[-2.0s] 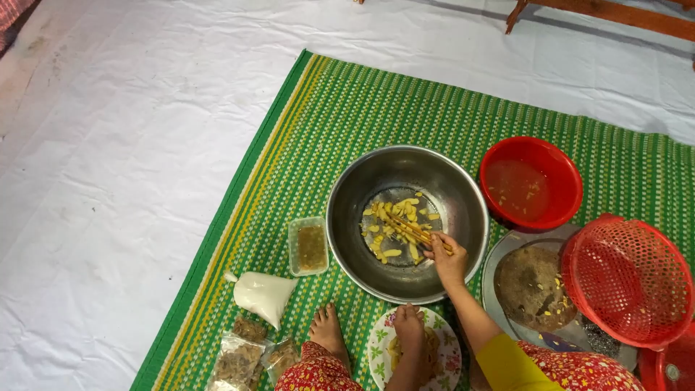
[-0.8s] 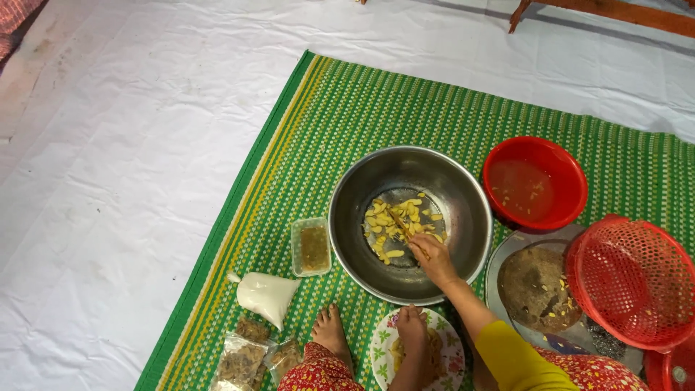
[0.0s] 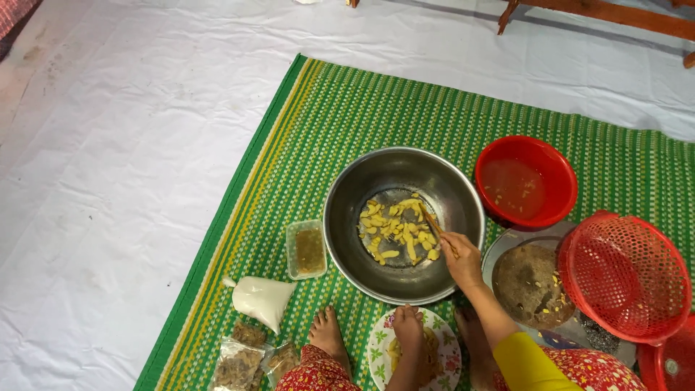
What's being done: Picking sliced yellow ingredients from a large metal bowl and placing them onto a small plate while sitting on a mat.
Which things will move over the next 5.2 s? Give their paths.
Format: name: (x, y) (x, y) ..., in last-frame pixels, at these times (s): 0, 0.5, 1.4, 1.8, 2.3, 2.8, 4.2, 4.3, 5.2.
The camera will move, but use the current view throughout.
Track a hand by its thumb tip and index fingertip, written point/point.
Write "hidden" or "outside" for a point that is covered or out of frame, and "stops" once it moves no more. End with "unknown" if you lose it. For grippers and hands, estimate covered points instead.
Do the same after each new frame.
pair of wooden chopsticks: (437, 229) (428, 250) (422, 241) (425, 254) (446, 251) (457, 247) (424, 261) (430, 251) (409, 241)
right hand: (443, 242)/(442, 233) (432, 256)/(430, 250) (428, 268)/(423, 255) (432, 270)/(427, 256) (450, 264)/(448, 255) (464, 256)/(463, 246) (434, 265)/(430, 257) (440, 256)/(439, 250) (417, 248)/(416, 242)

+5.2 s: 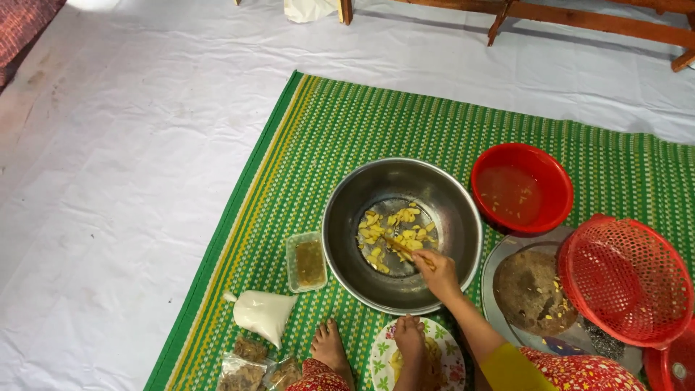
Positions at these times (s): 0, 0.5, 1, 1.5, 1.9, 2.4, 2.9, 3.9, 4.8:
pair of wooden chopsticks: (407, 251) (405, 228) (401, 228) (393, 231) (394, 233) (390, 236) (414, 242) (426, 230) (422, 296)
left hand: (408, 317)/(416, 319) (408, 316)/(417, 320) (408, 316)/(416, 321) (408, 318)/(416, 323) (408, 318)/(416, 321) (410, 321)/(418, 323) (407, 317)/(416, 320) (410, 318)/(418, 322) (421, 385)/(413, 345)
right hand: (415, 258)/(414, 252) (410, 241)/(408, 233) (405, 238)/(403, 232) (399, 246)/(397, 239) (398, 249)/(397, 243) (395, 256)/(395, 250) (422, 252)/(421, 244) (431, 237)/(430, 230) (428, 305)/(427, 299)

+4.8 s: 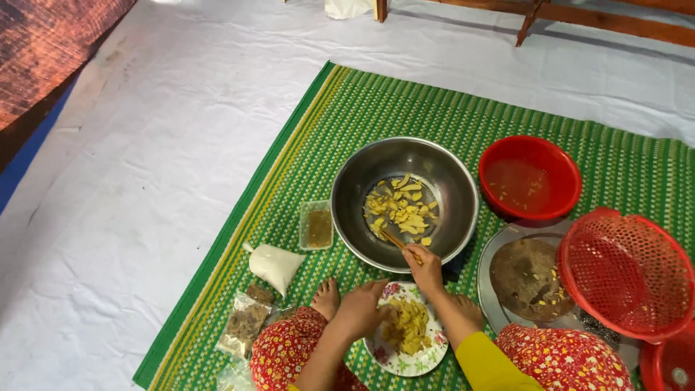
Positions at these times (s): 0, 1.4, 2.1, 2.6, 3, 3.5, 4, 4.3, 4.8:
pair of wooden chopsticks: (401, 245) (397, 223) (427, 231) (441, 226) (417, 233) (415, 229) (420, 220) (402, 226) (413, 227)
left hand: (387, 309)/(385, 280) (400, 282)/(387, 281) (397, 276)/(402, 286) stops
right hand: (404, 252)/(405, 249) (406, 237)/(404, 230) (433, 242)/(434, 235) (447, 238)/(446, 231) (426, 242)/(426, 236) (422, 240)/(422, 234) (420, 235)/(421, 229) (407, 248)/(406, 240) (414, 240)/(413, 235)

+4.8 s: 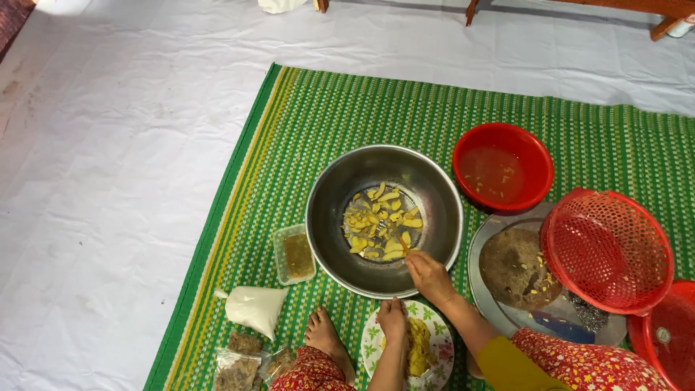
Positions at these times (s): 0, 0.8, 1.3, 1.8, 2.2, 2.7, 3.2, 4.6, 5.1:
pair of wooden chopsticks: (406, 249) (386, 258) (389, 242) (375, 257) (392, 266) (432, 251) (417, 251) (427, 267) (432, 236)
right hand: (410, 263)/(408, 258) (393, 288)/(389, 282) (390, 265)/(388, 260) (380, 285)/(378, 279) (402, 280)/(398, 275) (436, 265)/(435, 259) (426, 267)/(425, 259) (439, 267)/(434, 259) (437, 250)/(438, 241)

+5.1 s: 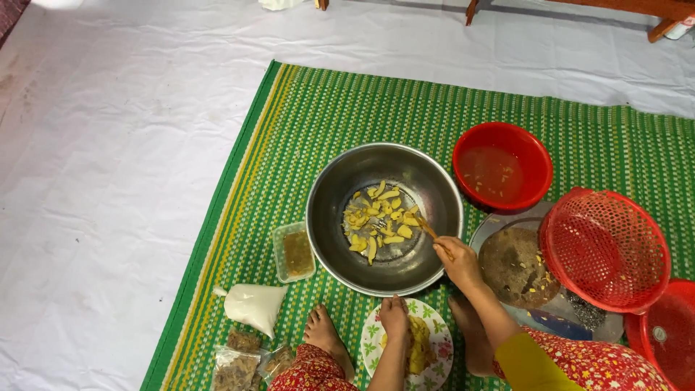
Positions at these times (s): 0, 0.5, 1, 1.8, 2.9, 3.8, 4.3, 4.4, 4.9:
pair of wooden chopsticks: (431, 234) (432, 241) (408, 257) (393, 260) (432, 230) (412, 230) (367, 238) (377, 230) (390, 210)
right hand: (437, 247)/(437, 239) (442, 251)/(441, 244) (418, 265)/(416, 257) (401, 269)/(397, 260) (438, 242)/(438, 233) (413, 245)/(411, 233) (380, 258)/(373, 250) (386, 249)/(380, 241) (397, 227)/(393, 214)

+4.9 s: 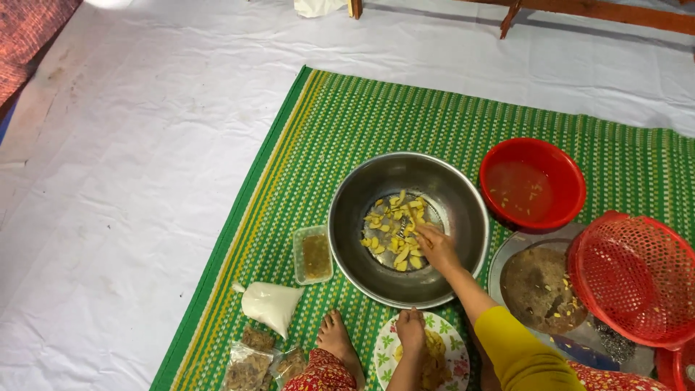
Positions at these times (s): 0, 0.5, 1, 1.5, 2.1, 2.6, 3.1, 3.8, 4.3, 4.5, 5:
pair of wooden chopsticks: (414, 222) (387, 255) (427, 227) (425, 228) (395, 241) (410, 216) (381, 238) (373, 250) (432, 256) (438, 261) (452, 287)
left hand: (413, 307)/(418, 316) (415, 311)/(420, 316) (414, 307)/(421, 314) (413, 308)/(420, 316) (415, 310)/(421, 317) (415, 310)/(422, 316) (417, 312)/(422, 316) (417, 313)/(423, 319) (414, 311)/(422, 315) (414, 311)/(421, 320) (403, 325)/(392, 316)
right hand: (419, 239)/(416, 226) (407, 282)/(397, 273) (435, 251)/(430, 237) (431, 251)/(426, 238) (404, 263)/(398, 254) (417, 237)/(413, 226) (393, 263)/(385, 253) (386, 274)/(377, 265) (444, 275)/(438, 263) (445, 288)/(438, 275) (464, 302)/(459, 287)

